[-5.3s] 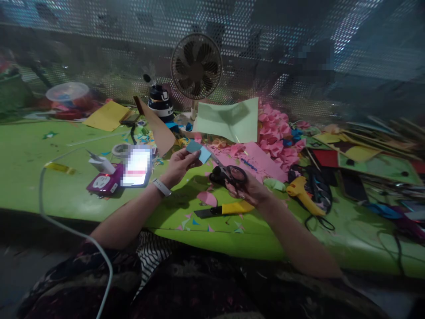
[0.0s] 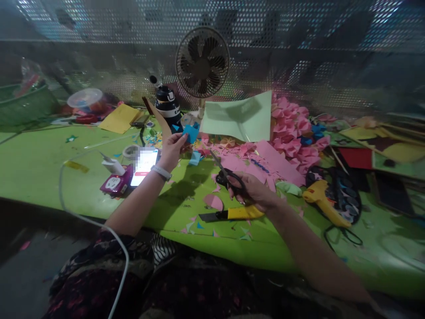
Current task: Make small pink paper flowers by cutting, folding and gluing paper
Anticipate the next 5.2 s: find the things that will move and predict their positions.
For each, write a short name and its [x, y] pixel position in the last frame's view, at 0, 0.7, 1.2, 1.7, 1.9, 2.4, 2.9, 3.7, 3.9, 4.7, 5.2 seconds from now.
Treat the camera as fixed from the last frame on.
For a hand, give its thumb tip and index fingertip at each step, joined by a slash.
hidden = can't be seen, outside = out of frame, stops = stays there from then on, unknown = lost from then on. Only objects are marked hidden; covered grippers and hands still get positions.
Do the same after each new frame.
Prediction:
black-handled scissors: [226, 174] [198, 174] [198, 180] [200, 187] stops
bright blue paper piece: [191, 134] [181, 138] [193, 147] [212, 165] [213, 167] [219, 172] [217, 173] [220, 173] [220, 175] [221, 171] [214, 180]
left hand: [189, 133]/[187, 137] [183, 137]/[178, 137] [195, 145]/[191, 144] [212, 163]/[208, 163] [214, 165]/[211, 164] [214, 168]/[216, 171] [220, 176]/[221, 174] [222, 179]/[221, 180] [220, 179]/[218, 181] [214, 163]/[215, 166] [216, 172]/[210, 178]
right hand: [225, 178]/[226, 184] [204, 179]/[208, 178] [204, 182]/[203, 183] [217, 175]/[211, 169] [223, 179]/[212, 170] [223, 170]/[225, 171] [221, 172]/[226, 171] [221, 173]/[229, 180] [219, 175]/[226, 182] [218, 176]/[219, 182] [221, 185]/[212, 184]

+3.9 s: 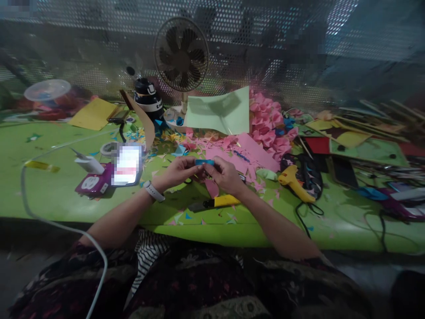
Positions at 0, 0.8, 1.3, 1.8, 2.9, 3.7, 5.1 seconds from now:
left hand: [205, 168]/[203, 171] [199, 153]/[200, 157] [201, 163]/[196, 169] [201, 166]/[198, 165] [202, 165]/[204, 158] [203, 167]/[205, 161] [204, 166]/[200, 167]
right hand: [204, 165]/[211, 172] [203, 165]/[204, 172] [206, 175]/[198, 174] [205, 173]/[199, 171] [206, 162]/[211, 164] [206, 164]/[210, 167] [203, 161]/[210, 168]

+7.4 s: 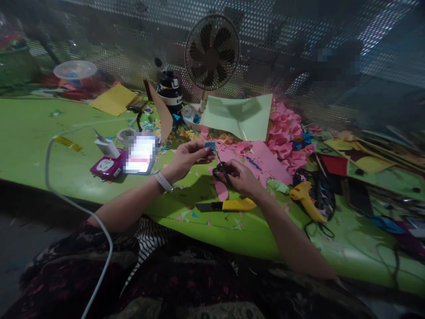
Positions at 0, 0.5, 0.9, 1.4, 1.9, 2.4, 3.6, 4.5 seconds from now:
black-handled scissors: [221, 167] [222, 167] [222, 167] [222, 168] [222, 167] [222, 168] [221, 169] [197, 181]
bright blue paper piece: [210, 146] [210, 147] [210, 146] [210, 146] [211, 149] [211, 152] [209, 150] [203, 135]
left hand: [213, 149]/[208, 151] [214, 150]/[207, 152] [213, 148]/[210, 151] [212, 145]/[207, 150] [213, 147]/[209, 151] [213, 149]/[208, 152] [209, 147]/[204, 151] [198, 136]/[199, 136]
right hand: [213, 176]/[221, 172] [214, 175]/[222, 173] [214, 173]/[225, 173] [214, 173]/[226, 175] [215, 173]/[227, 175] [216, 174]/[227, 175] [216, 174]/[226, 177] [200, 187]/[204, 181]

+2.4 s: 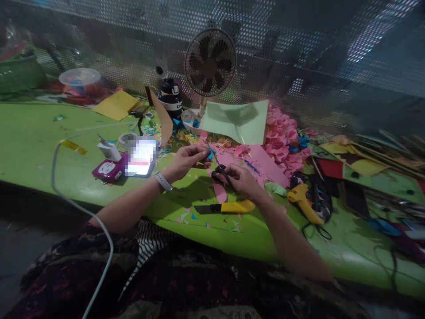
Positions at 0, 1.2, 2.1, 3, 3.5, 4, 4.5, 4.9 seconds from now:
black-handled scissors: [220, 170] [220, 172] [197, 183] [197, 188] stops
bright blue paper piece: [210, 155] [208, 154] [202, 139] [210, 155] [210, 157] [213, 165] [218, 170] [218, 163]
pink paper semicircle: [220, 193] [220, 193] hidden hidden hidden [219, 190] [218, 177] [220, 170]
left hand: [211, 152]/[207, 155] [208, 151]/[203, 154] [198, 140]/[198, 140] [212, 158]/[205, 158] [214, 160]/[207, 159] [217, 167]/[209, 166] [218, 169]/[212, 162] [218, 163]/[216, 153]
right hand: [214, 177]/[226, 178] [215, 176]/[224, 179] [200, 190]/[204, 183] [202, 188]/[200, 186] [288, 195]/[286, 188] [219, 192]/[222, 190] [222, 170]/[221, 169] [221, 166]/[222, 170]

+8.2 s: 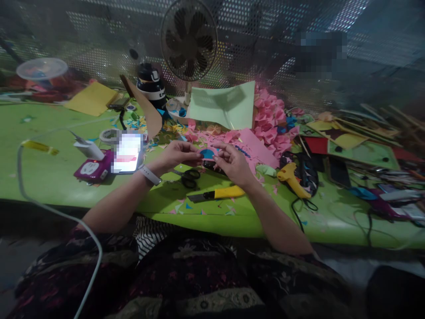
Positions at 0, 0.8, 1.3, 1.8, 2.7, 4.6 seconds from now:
pink paper semicircle: [210, 150] [203, 162] [207, 165] [209, 165] hidden hidden
left hand: [205, 158]/[200, 157] [198, 157]/[195, 156] [205, 162]/[202, 160] [206, 164]/[202, 159] [205, 163]/[202, 158] [210, 142]/[214, 134]
right hand: [212, 157]/[211, 147] [221, 152]/[218, 142] [218, 147]/[218, 138] [199, 138]/[205, 126] [200, 141]/[204, 131] [203, 137]/[200, 137]

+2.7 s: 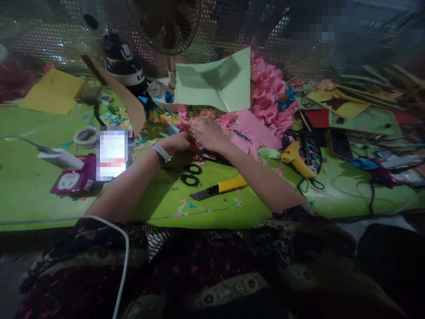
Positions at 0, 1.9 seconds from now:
left hand: [203, 155]/[200, 150] [206, 130]/[209, 120]
right hand: [195, 131]/[197, 118] [197, 126]/[193, 126]

